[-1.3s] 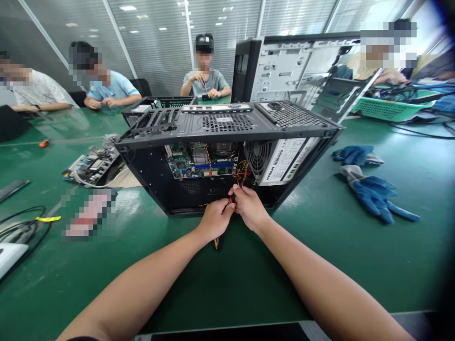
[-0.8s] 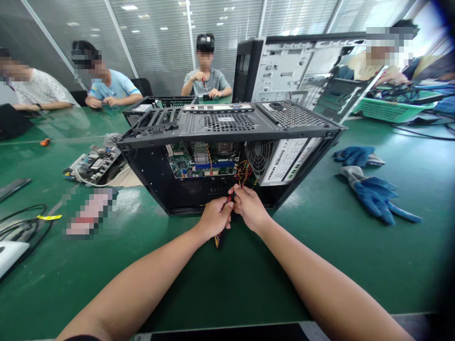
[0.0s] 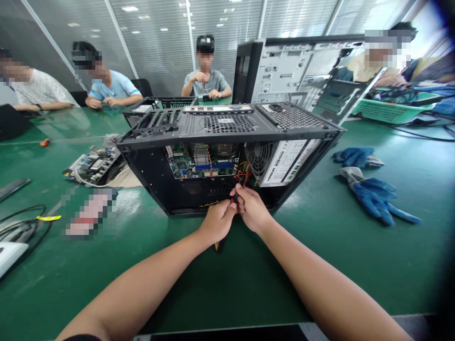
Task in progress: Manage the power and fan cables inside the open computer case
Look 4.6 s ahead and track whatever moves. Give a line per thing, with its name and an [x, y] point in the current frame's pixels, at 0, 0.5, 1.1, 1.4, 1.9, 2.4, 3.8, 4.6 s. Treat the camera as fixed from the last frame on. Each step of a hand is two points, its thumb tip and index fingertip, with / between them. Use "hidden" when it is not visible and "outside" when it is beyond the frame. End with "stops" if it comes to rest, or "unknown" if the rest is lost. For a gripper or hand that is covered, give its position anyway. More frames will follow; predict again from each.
right hand: [235, 183]/[234, 194] [237, 187]/[231, 185] [241, 184]/[240, 187] [238, 184]/[235, 190] [241, 187]/[241, 190] [238, 182]/[235, 192] stops

